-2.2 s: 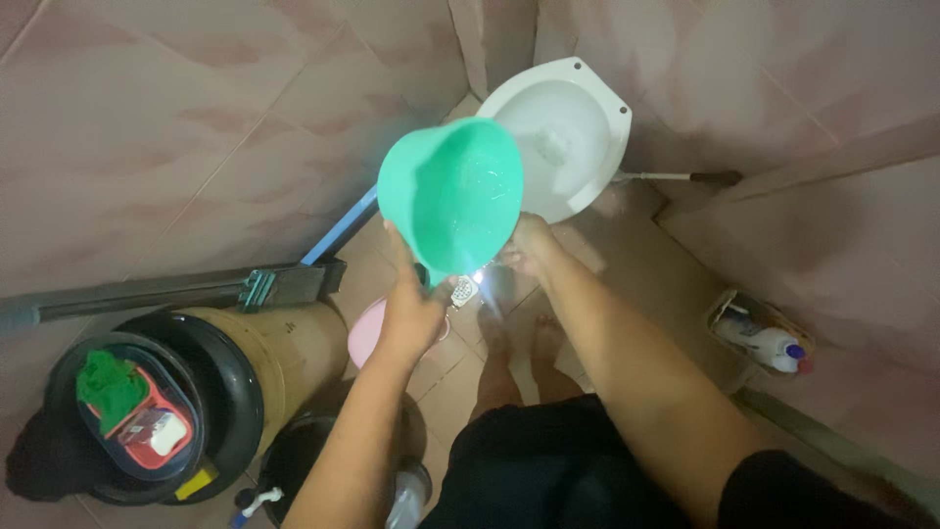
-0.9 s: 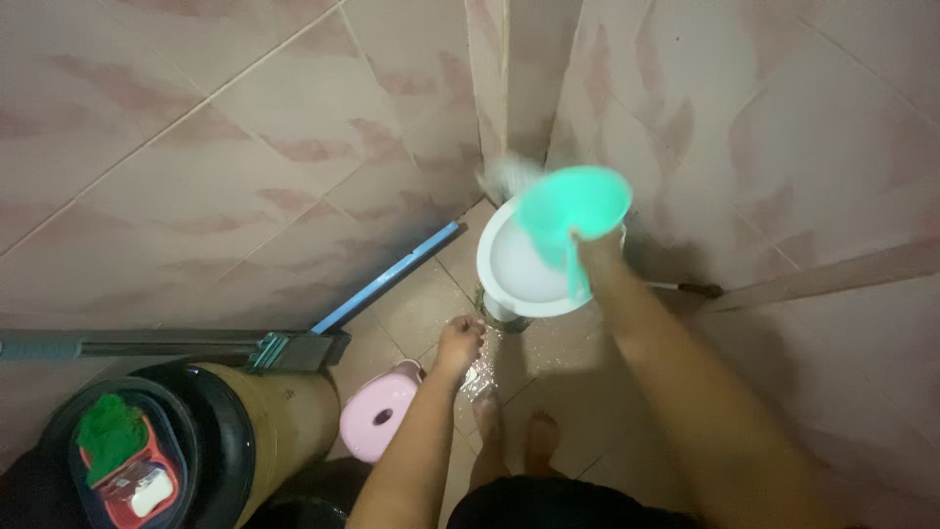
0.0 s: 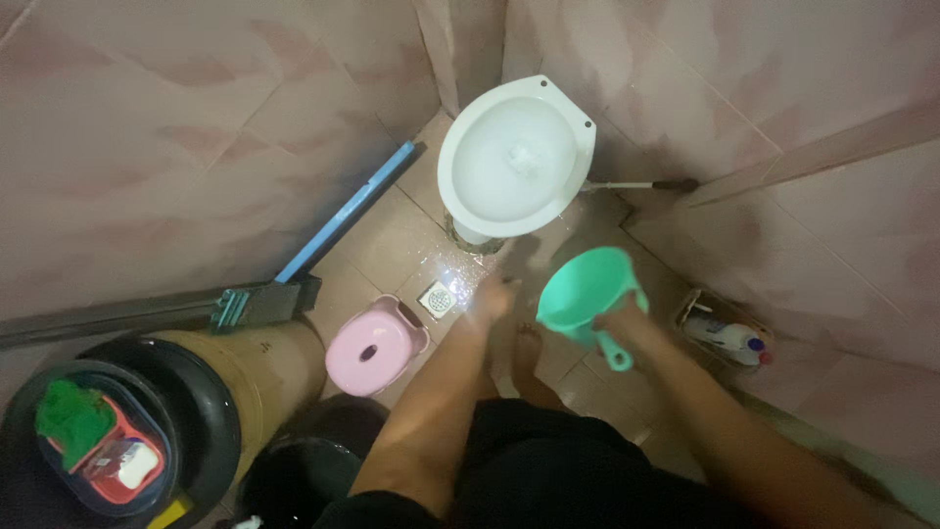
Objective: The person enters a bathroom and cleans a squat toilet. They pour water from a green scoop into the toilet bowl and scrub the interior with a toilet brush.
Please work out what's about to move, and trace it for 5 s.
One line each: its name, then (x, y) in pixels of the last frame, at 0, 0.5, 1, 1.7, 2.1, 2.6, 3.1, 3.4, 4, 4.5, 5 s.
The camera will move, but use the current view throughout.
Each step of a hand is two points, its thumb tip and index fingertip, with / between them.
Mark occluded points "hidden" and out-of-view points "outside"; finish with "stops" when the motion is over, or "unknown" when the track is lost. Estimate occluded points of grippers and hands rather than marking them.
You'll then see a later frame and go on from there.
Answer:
green plastic water scoop: (589, 295) (510, 192) (389, 282) (329, 496) (305, 479) stops
white toilet brush with dark grip: (632, 185) (632, 185) (632, 185) (632, 185) (632, 185) (630, 178) (617, 206) (645, 238) (559, 202) (508, 199) (537, 199)
left hand: (517, 282)/(510, 272) (472, 278)/(478, 273) (423, 317)/(439, 311) (366, 443)/(353, 448) (496, 336)/(484, 318) (590, 271)/(584, 256) (579, 279)/(570, 264) (566, 282)/(558, 269) (535, 282)/(525, 272) (505, 264)/(499, 255) (509, 260)/(500, 247)
right hand: (595, 321)/(624, 282) (508, 270)/(504, 216) (433, 370)/(411, 343) (435, 375)/(440, 379) (547, 280)/(550, 280) (670, 176)/(680, 175) (643, 217)/(656, 213) (664, 297)/(672, 291) (587, 232)/(582, 231) (558, 232)/(558, 230) (564, 237)/(567, 234)

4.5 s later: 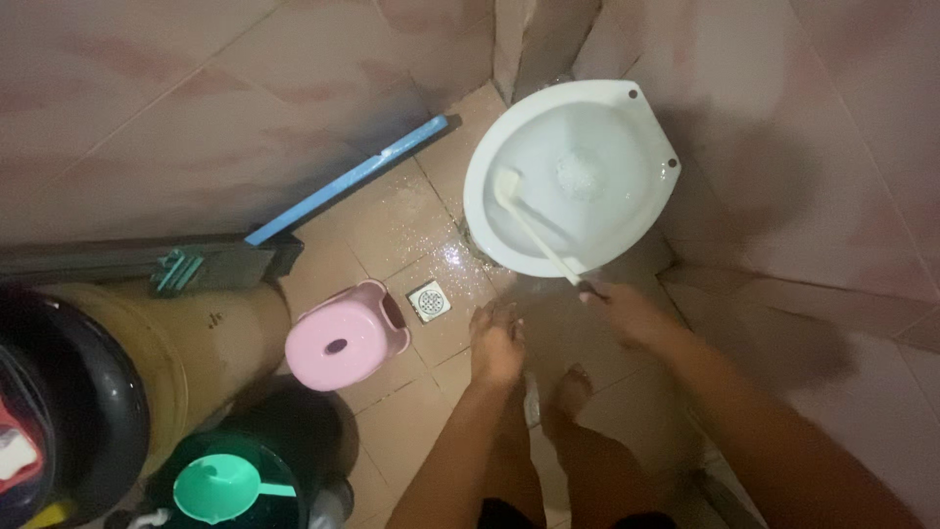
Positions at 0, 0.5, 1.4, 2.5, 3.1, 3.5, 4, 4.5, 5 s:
white toilet brush with dark grip: (543, 241) (577, 253) (572, 222) (573, 240) (589, 223) (558, 232) (595, 239) (597, 225) (575, 265)
left hand: (517, 324)/(513, 307) (523, 322)/(516, 300) (581, 312)/(568, 295) (586, 304)/(569, 291) (571, 309)/(557, 296) (566, 305)/(552, 290) (570, 308)/(556, 295) stops
right hand: (593, 299)/(592, 292) (599, 307)/(601, 300) (611, 255)/(604, 255) (641, 273)/(638, 266) (615, 257)/(615, 249) (603, 267)/(594, 259) (633, 281)/(629, 261) (618, 262)/(620, 246) (616, 318)/(615, 287)

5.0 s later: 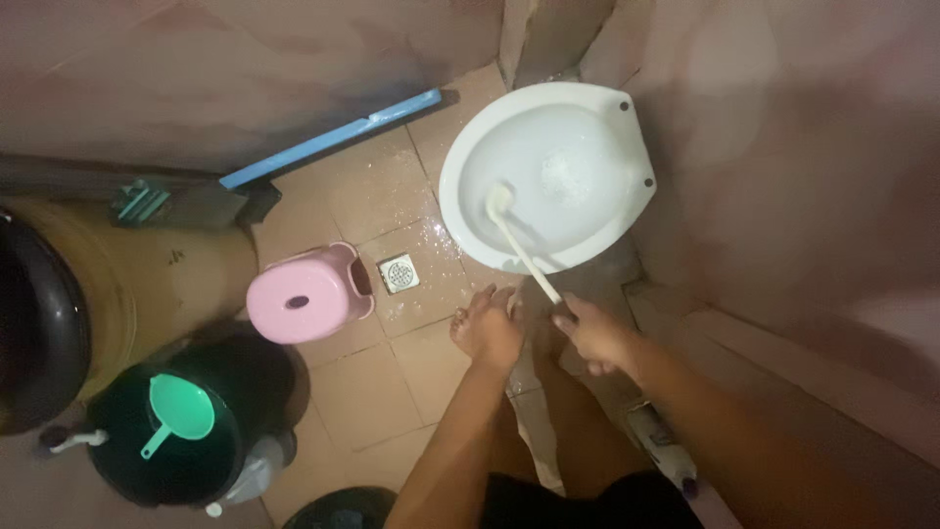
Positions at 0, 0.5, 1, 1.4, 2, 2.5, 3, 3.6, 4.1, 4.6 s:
white toilet brush with dark grip: (532, 266) (526, 266) (545, 206) (531, 237) (599, 181) (594, 184) (611, 199) (599, 203) (612, 205) (581, 274)
right hand: (555, 324)/(563, 294) (547, 296)/(549, 279) (567, 250)/(556, 253) (542, 258)/(542, 260) (583, 216)/(586, 214) (596, 204)/(596, 203) (596, 216)/(603, 221) (589, 247)/(588, 239) (590, 240)/(595, 230) (595, 303)/(600, 318)

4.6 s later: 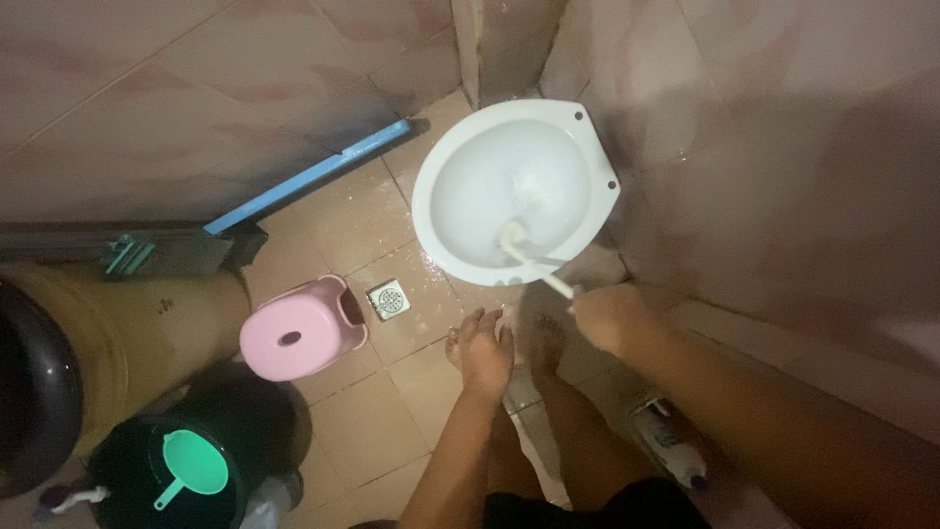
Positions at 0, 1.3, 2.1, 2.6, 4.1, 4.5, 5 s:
white toilet brush with dark grip: (551, 279) (485, 270) (546, 265) (503, 270) (575, 222) (569, 219) (564, 202)
left hand: (506, 328)/(497, 310) (488, 324)/(479, 307) (489, 329)/(480, 313) (497, 327)/(489, 312) (502, 312)/(500, 298) stops
right hand: (566, 305)/(575, 320) (502, 308)/(496, 288) (555, 304)/(564, 294) (535, 306)/(536, 282) (567, 267)/(572, 256) (566, 263)/(571, 241) (577, 253)/(575, 228)

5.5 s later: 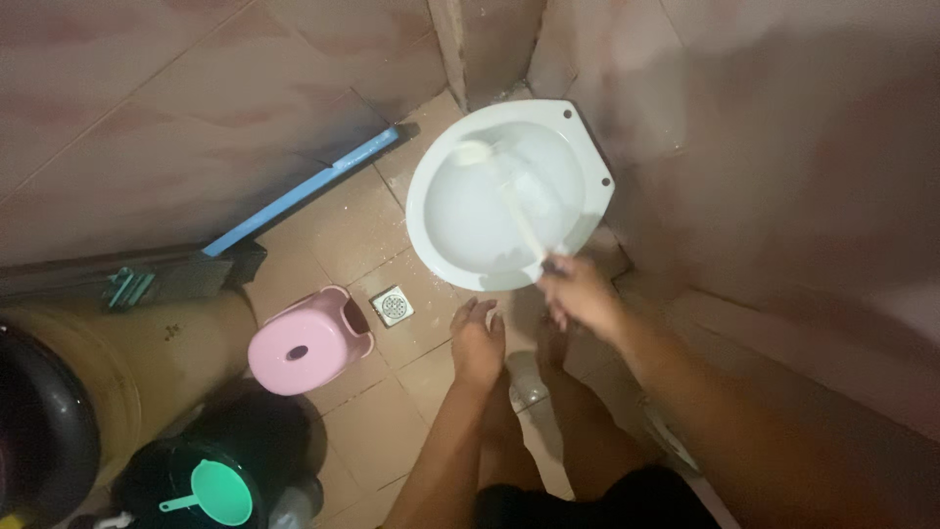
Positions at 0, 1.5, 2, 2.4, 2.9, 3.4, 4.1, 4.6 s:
white toilet brush with dark grip: (524, 229) (625, 239) (616, 316) (593, 335) (464, 320) (481, 263) (561, 338) (533, 412)
left hand: (497, 316)/(494, 302) (516, 328)/(511, 313) (513, 333)/(508, 318) (500, 345)/(492, 329) (462, 369)/(454, 354) (471, 365)/(463, 351) (496, 363)/(488, 349) (454, 432)/(452, 412)
right hand: (546, 279)/(547, 251) (637, 290)/(635, 278) (632, 376)/(626, 367) (617, 395)/(613, 388) (503, 360)/(499, 338) (511, 310)/(507, 306) (599, 393)/(597, 379) (546, 492)/(554, 468)

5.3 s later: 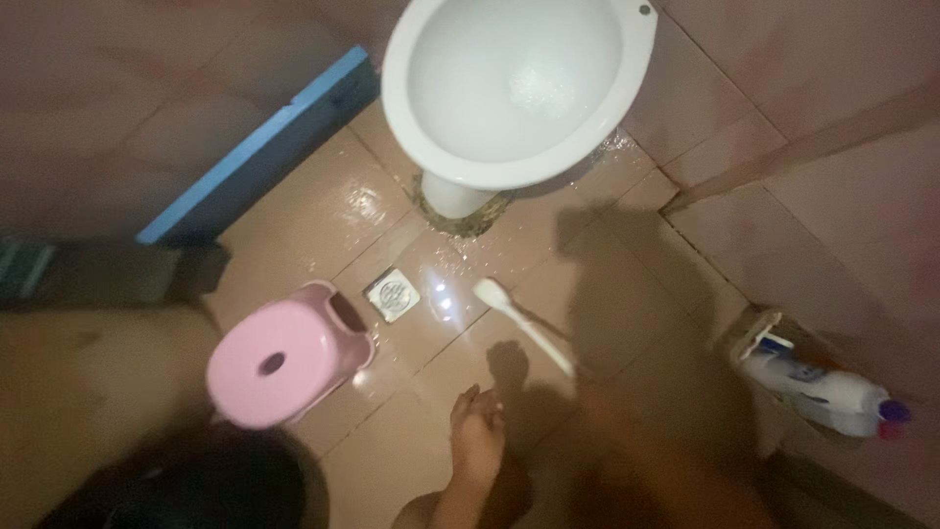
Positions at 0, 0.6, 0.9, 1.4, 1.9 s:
white toilet brush with dark grip: (540, 339) (605, 234) (555, 296) (594, 241) (627, 208)
left hand: (495, 405)/(491, 388) (500, 303)/(495, 278) (503, 300)/(490, 266) (514, 293)/(504, 261) (511, 291)/(500, 261)
right hand: (573, 373)/(576, 371) (615, 282)/(620, 277) (631, 287)/(636, 283) (628, 282)/(634, 277) (631, 254)/(636, 250)

